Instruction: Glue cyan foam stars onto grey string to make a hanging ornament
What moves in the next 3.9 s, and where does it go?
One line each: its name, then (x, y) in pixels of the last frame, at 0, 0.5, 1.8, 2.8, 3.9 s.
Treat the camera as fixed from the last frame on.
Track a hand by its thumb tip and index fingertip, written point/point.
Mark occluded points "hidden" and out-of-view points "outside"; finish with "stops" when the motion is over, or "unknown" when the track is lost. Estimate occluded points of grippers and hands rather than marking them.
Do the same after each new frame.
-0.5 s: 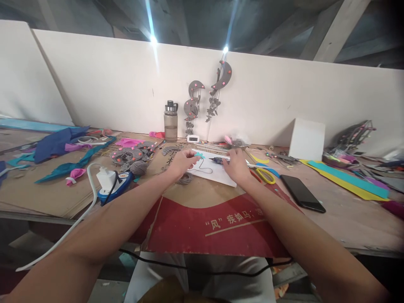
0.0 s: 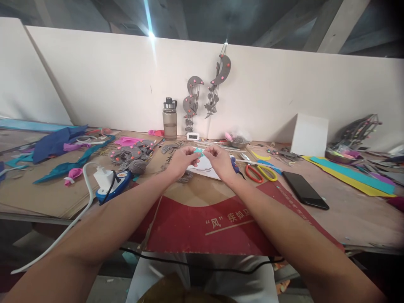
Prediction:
cyan foam star: (198, 151) (202, 156) stops

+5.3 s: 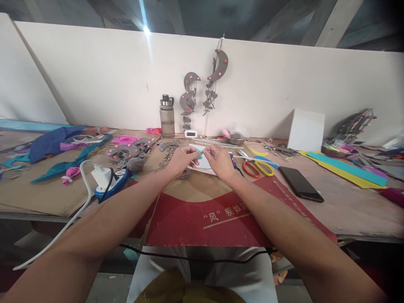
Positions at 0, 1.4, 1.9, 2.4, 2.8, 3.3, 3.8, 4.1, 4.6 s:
cyan foam star: (199, 154) (201, 158) (200, 162) (199, 158) (202, 158) (200, 159) (178, 142) (167, 137) (167, 133)
grey string: (186, 173) (184, 171) (182, 172) (184, 173) (184, 172) (184, 172) (181, 169) (175, 169) (177, 178)
left hand: (202, 153)/(199, 156) (203, 154)/(201, 157) (202, 156)/(202, 159) (197, 156)/(198, 158) (203, 155)/(203, 158) (201, 157)/(200, 159) (177, 141)/(177, 142) (165, 135)/(164, 136) (165, 131)/(165, 132)
right hand: (204, 150)/(204, 154) (206, 154)/(205, 156) (205, 157)/(204, 158) (202, 154)/(201, 157) (207, 155)/(205, 157) (205, 156)/(203, 157) (200, 157)/(198, 157) (186, 170)/(183, 171) (211, 187)/(210, 200)

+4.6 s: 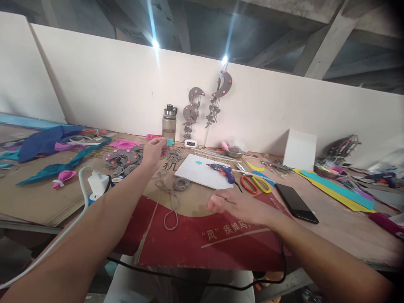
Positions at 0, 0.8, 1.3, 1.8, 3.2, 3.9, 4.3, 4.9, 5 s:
blue hot glue gun: (224, 171) (226, 159) (220, 140) (211, 159) (209, 159) (210, 160) (210, 160) (219, 162) (220, 166)
cyan foam star: (170, 142) (187, 149) (189, 156) stops
left hand: (169, 141)/(168, 141) (186, 146)/(185, 148) (189, 155)/(187, 157) stops
right hand: (212, 203)/(210, 217) (229, 169)/(232, 163) (215, 154)/(216, 150) (209, 170)/(207, 165) (209, 170)/(208, 160) (208, 171)/(207, 161) (208, 171)/(207, 162) (219, 170)/(220, 172) (221, 173)/(224, 175)

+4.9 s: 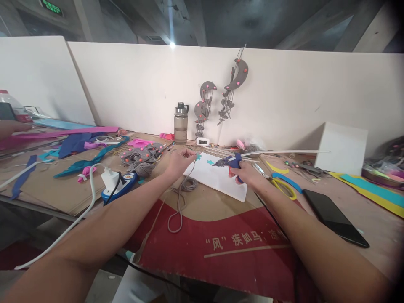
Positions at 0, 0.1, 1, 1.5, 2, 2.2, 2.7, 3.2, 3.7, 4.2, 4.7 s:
blue hot glue gun: (231, 162) (232, 166) (243, 174) stops
cyan foam star: (198, 157) (199, 156) (214, 165) (214, 166) (213, 169) (213, 169) (213, 170) (214, 171) (214, 173) (213, 173) (216, 172)
grey string: (183, 189) (183, 188) (179, 209) stops
left hand: (196, 156)/(195, 158) (197, 157)/(196, 158) (212, 169)/(211, 167) (215, 169)/(212, 169) (214, 168)/(211, 169) (214, 168)/(210, 169) (215, 169)/(212, 170) (215, 169)/(213, 170) (216, 171)/(214, 171) (211, 172)/(211, 172) (217, 170)/(216, 171)
right hand: (230, 171)/(232, 173) (233, 174)/(236, 177) (216, 169)/(218, 169) (216, 168)/(216, 171) (216, 169)/(216, 173) (216, 170)/(216, 174) (216, 169)/(218, 175) (217, 169)/(216, 172) (217, 171)/(216, 174) (216, 171)/(214, 174) (219, 170)/(218, 173)

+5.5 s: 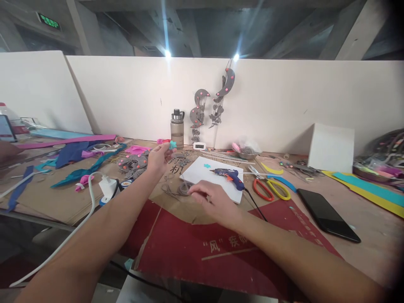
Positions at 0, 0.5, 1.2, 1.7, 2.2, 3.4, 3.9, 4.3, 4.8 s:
blue hot glue gun: (230, 175) (225, 174) (230, 159) (214, 160) stops
cyan foam star: (173, 145) (179, 147) (189, 155) (191, 159) (195, 159) stops
left hand: (171, 144)/(170, 146) (177, 146)/(176, 148) (187, 153)/(186, 155) (191, 156)/(188, 159) (193, 156)/(191, 161) stops
right hand: (193, 196)/(190, 199) (230, 171)/(234, 169) (230, 171)/(232, 168) (213, 172)/(216, 163) stops

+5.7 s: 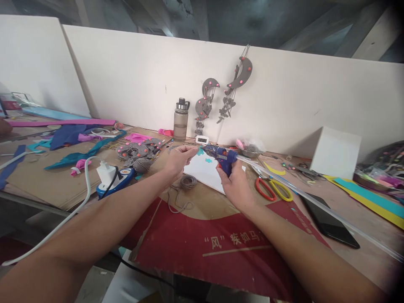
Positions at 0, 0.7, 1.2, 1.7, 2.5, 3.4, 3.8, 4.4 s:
blue hot glue gun: (223, 157) (225, 157) (224, 156) (223, 158) hidden hidden (243, 171) hidden
cyan foam star: (200, 151) (201, 151) (201, 152) (201, 152) (200, 150) (210, 158) (215, 159) (217, 157)
cyan foam star: (208, 160) (208, 160) (208, 160) (208, 160) (208, 160) (213, 162) (216, 161) (219, 158)
grey string: (184, 185) (184, 185) (184, 185) (184, 185) (183, 186) (187, 186) (191, 186) (193, 186)
left hand: (199, 149)/(197, 153) (200, 149)/(197, 153) (200, 149)/(197, 154) (200, 149)/(197, 154) (198, 148)/(196, 152) (207, 159)/(208, 158) (211, 159)/(212, 159) (214, 158)/(213, 161)

